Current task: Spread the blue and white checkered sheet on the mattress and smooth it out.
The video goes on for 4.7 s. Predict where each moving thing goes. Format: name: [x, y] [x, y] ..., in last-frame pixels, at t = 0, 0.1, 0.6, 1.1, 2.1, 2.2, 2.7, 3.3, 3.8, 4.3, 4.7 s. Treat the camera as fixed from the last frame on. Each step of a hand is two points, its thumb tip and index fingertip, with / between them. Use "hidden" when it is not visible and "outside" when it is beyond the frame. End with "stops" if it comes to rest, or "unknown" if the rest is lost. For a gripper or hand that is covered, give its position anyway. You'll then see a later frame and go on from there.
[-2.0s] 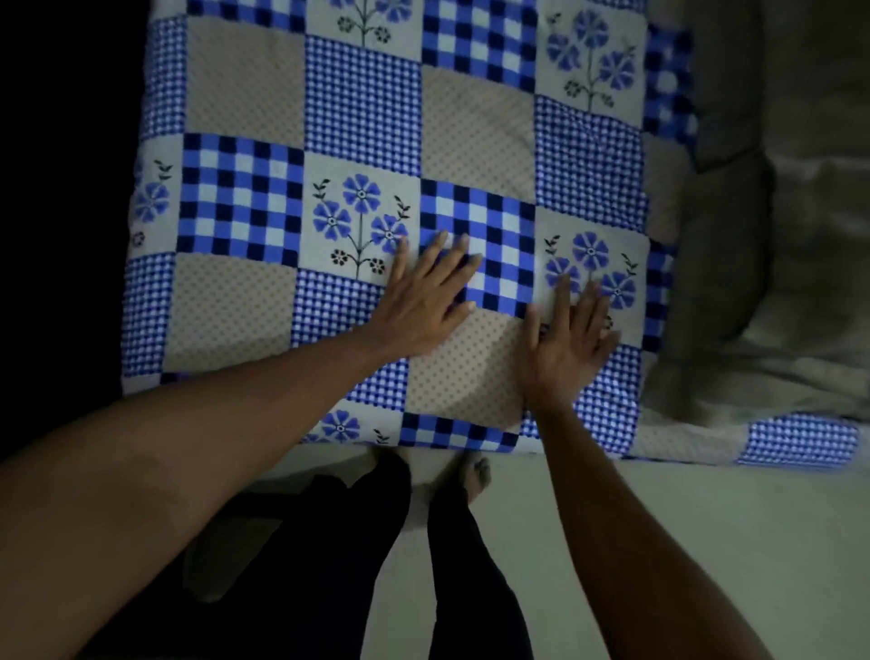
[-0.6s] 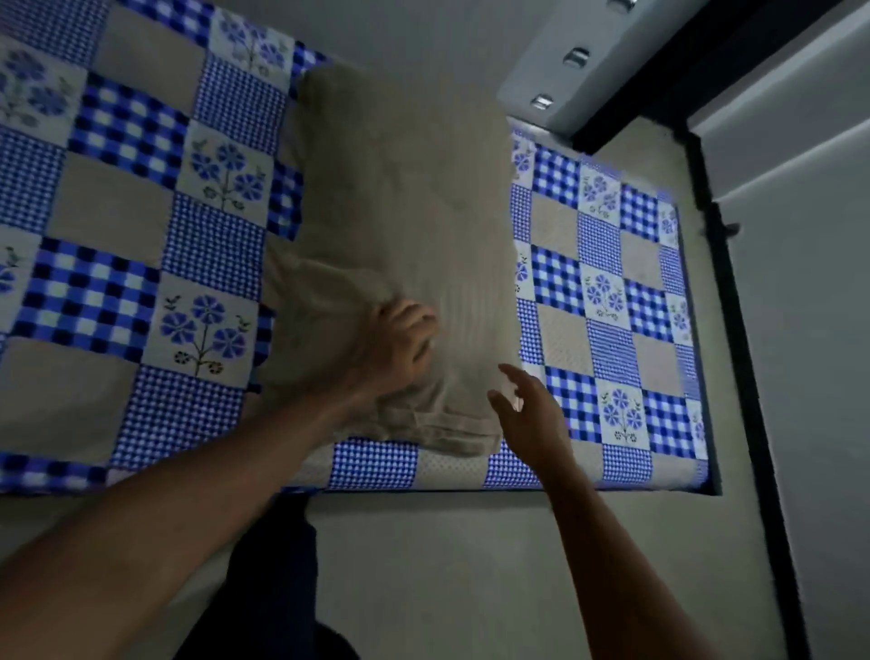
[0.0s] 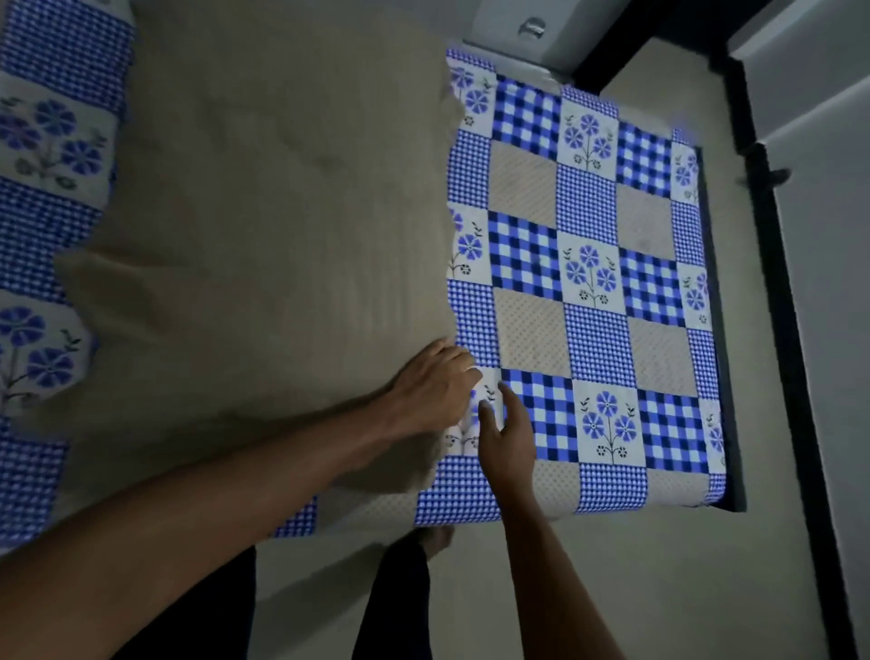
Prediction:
blue and white checkered sheet: [530, 286] [530, 286] [567, 332] [597, 337] [608, 309] [618, 312] [616, 315] [560, 296] [550, 273] [547, 263] [561, 270]
khaki pillow stack: [265, 231] [280, 250] [523, 398] stops
left hand: [462, 393]/[467, 383] [476, 388]/[484, 365] [566, 425]/[562, 383] [572, 393]/[569, 366] [688, 394]/[680, 361] [703, 396]/[694, 363] [673, 326]/[669, 303] [662, 298]/[651, 269] [580, 190]/[563, 165] [658, 160]/[645, 131] [688, 199]/[685, 176]
right hand: [487, 399]/[503, 384] [504, 394]/[521, 379] [586, 424]/[606, 408] [599, 419]/[600, 398] [710, 393]/[719, 389] [716, 394]/[718, 389] [684, 349]/[676, 335] [696, 282]/[709, 278] [613, 208]/[611, 185] [670, 166]/[680, 151] [697, 184]/[683, 197]

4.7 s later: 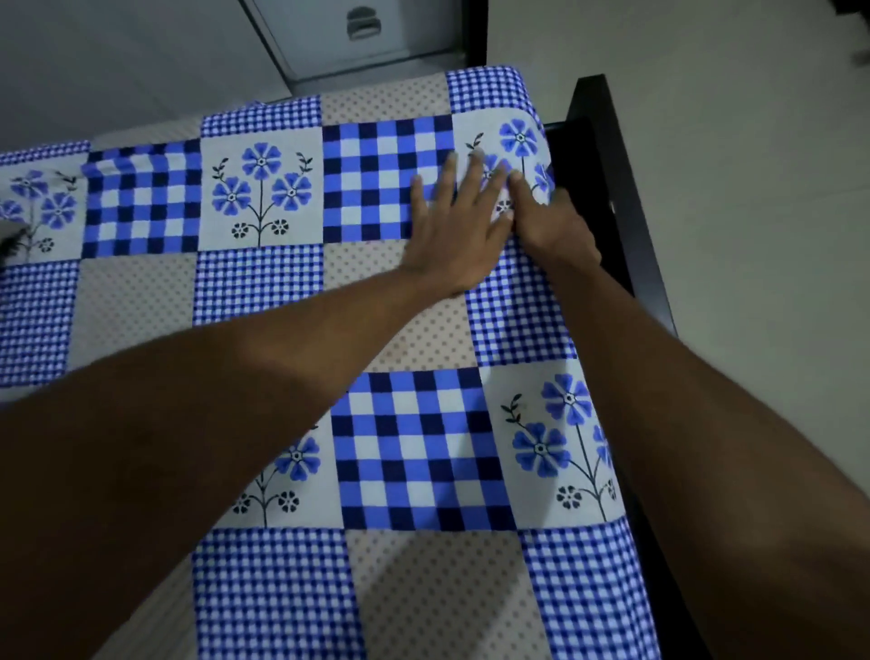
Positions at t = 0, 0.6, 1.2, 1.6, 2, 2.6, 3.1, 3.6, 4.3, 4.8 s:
blue and white checkered sheet: [340, 395] [261, 422] [271, 459] [267, 479] [253, 551] [303, 542] [304, 497] [244, 519] [117, 476] [117, 476]
khaki pillow stack: [8, 240] [8, 240] [8, 240] [8, 240] [8, 240] [8, 240] [8, 240] [8, 240] outside outside
left hand: [504, 211]/[494, 166] [413, 376]/[389, 320] [501, 656]/[504, 564] outside outside outside outside/[7, 589] outside outside outside
right hand: [514, 175]/[546, 194] [454, 373]/[483, 329] [530, 623]/[567, 574] outside outside outside outside/[72, 587] outside outside outside

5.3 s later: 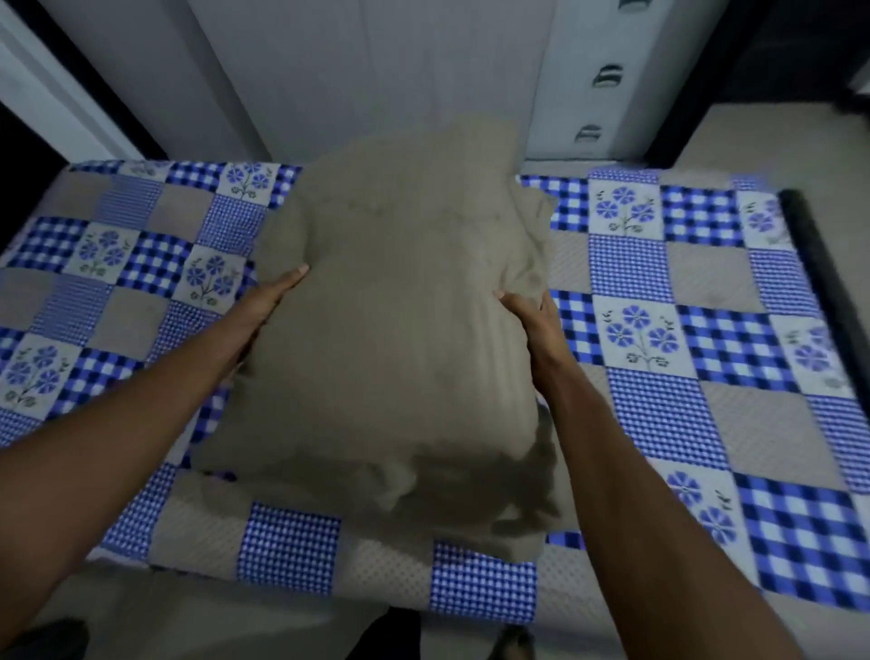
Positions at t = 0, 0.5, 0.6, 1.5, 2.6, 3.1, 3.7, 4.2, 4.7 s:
blue and white checkered sheet: [591, 333] [591, 333] [591, 333] [337, 369] [309, 395] [303, 391] [291, 388] [290, 388] [289, 396]
khaki pillow stack: [401, 333] [869, 441] [858, 485] [415, 559] stops
left hand: [307, 261]/[304, 265] [684, 361]/[633, 340] [693, 428]/[631, 384] [361, 525]/[366, 491] [316, 487]/[313, 487] [284, 540]/[271, 546] [261, 499]/[256, 509] [255, 487]/[244, 480] [208, 559]/[211, 569]
right hand: [489, 297]/[503, 277] outside outside [417, 493]/[423, 467] [308, 622]/[292, 562] [305, 527]/[312, 478] [329, 433]/[338, 402] [242, 563]/[237, 550] [278, 569]/[287, 521]

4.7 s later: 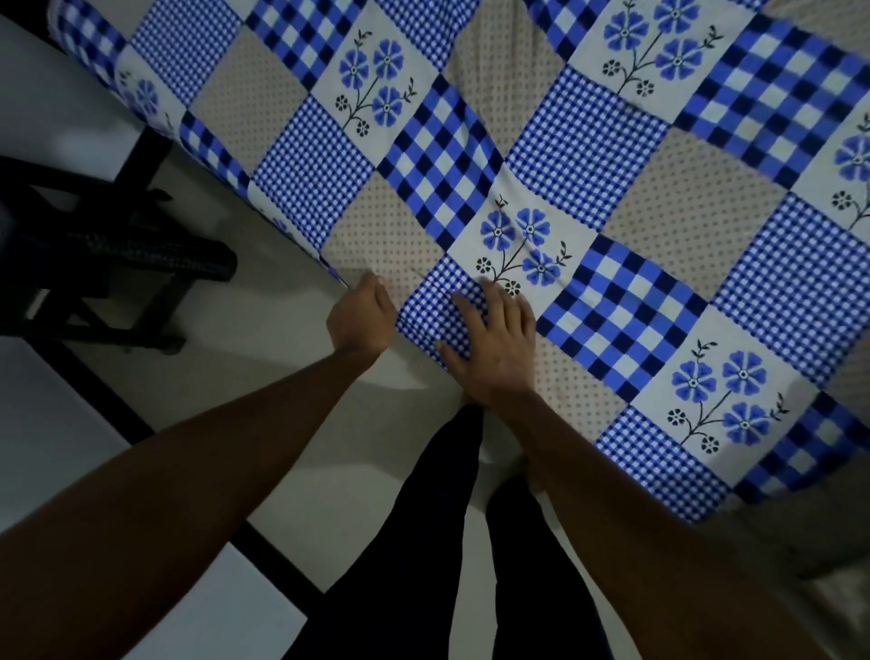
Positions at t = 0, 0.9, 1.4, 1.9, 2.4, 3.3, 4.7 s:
blue and white checkered sheet: [585, 150] [583, 152] [585, 147] [593, 153] [600, 160] [592, 150] [499, 112]
left hand: [375, 287]/[371, 295] [409, 347]/[415, 363] [419, 340]/[424, 357] [430, 312]/[432, 329] [587, 303]/[590, 272] [390, 287]/[350, 293] [254, 210]/[268, 224]
right hand: [442, 340]/[464, 298] [447, 380]/[461, 324] [500, 307]/[524, 256] [549, 326]/[559, 283] [448, 467]/[448, 413] [492, 346]/[510, 301] [423, 158]/[454, 129]

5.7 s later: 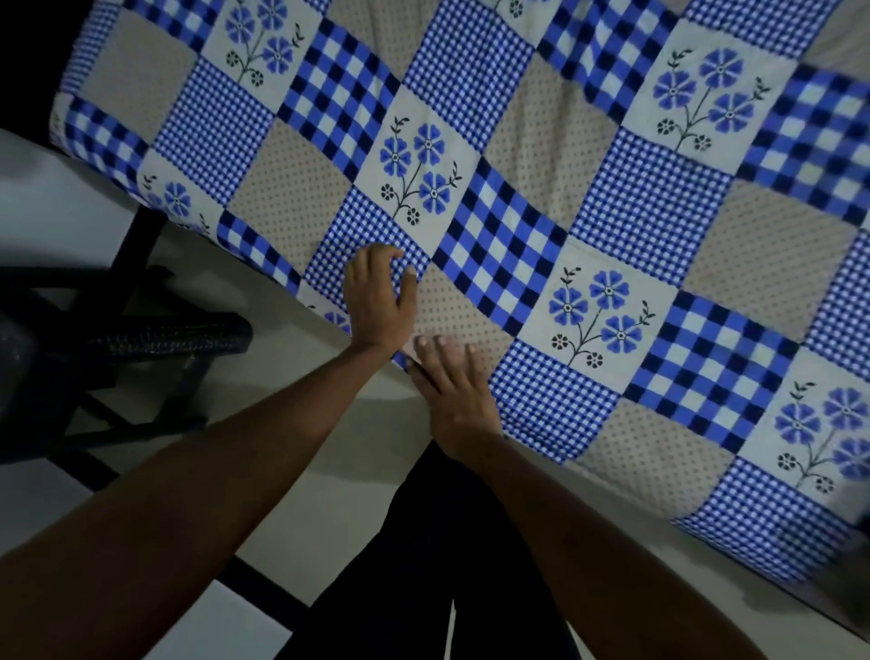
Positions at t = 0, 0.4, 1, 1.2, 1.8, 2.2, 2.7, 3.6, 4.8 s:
blue and white checkered sheet: [598, 197] [634, 204] [631, 206] [632, 207] [627, 218] [612, 212] [616, 191] [583, 157] [634, 91]
left hand: [409, 263]/[398, 258] [494, 293]/[498, 245] [434, 419]/[451, 390] [443, 390]/[434, 389] [446, 379]/[453, 387] [389, 356]/[399, 359] [404, 232]/[402, 239] [555, 78]/[564, 31] outside
right hand: [437, 404]/[417, 355] [439, 440]/[417, 402] [487, 390]/[489, 355] [480, 438]/[473, 403] [507, 350]/[516, 309] [449, 410]/[422, 372] [571, 244]/[607, 216] [593, 79]/[636, 60] outside

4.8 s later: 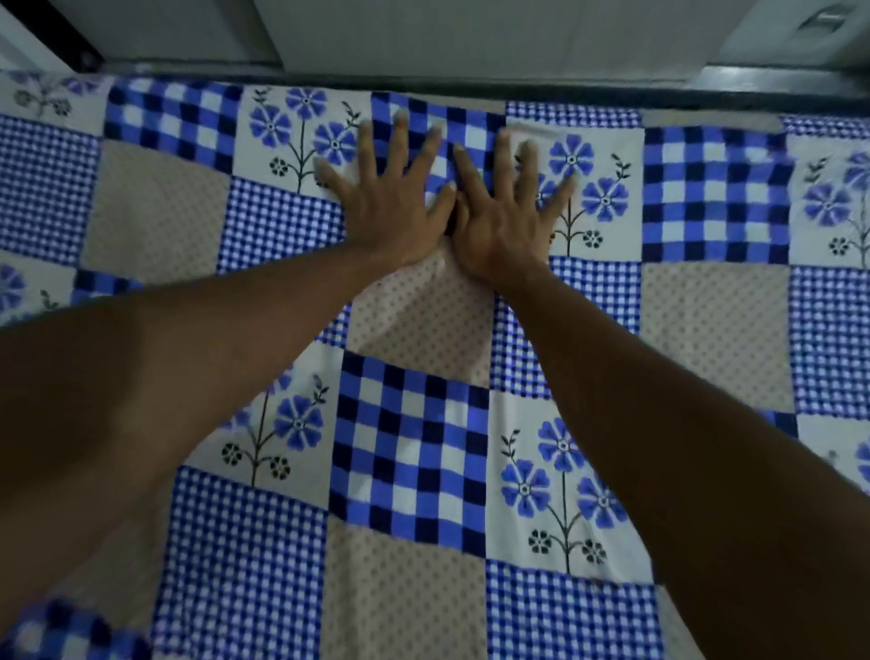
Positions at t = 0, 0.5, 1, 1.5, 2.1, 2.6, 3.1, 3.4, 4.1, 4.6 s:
blue and white checkered sheet: [476, 449] [458, 394] [458, 385] [454, 370] [487, 390] [487, 388] [516, 384] [523, 392] [467, 478] [400, 506]
left hand: [450, 189]/[429, 132] [444, 88]/[411, 135] [436, 127]/[426, 112] [442, 100]/[418, 142] [547, 128]/[533, 116] [557, 97]/[509, 141] [576, 166]/[562, 123] [580, 121]/[543, 115] [426, 365]/[412, 313] [189, 392]/[162, 347]
right hand: [459, 192]/[470, 146] [460, 102]/[475, 130] [455, 97]/[480, 140] [522, 120]/[542, 102] [548, 94]/[580, 133] [623, 135]/[646, 123] [618, 79]/[631, 105] [581, 242]/[607, 212] [492, 286]/[537, 242] [228, 466]/[243, 402]

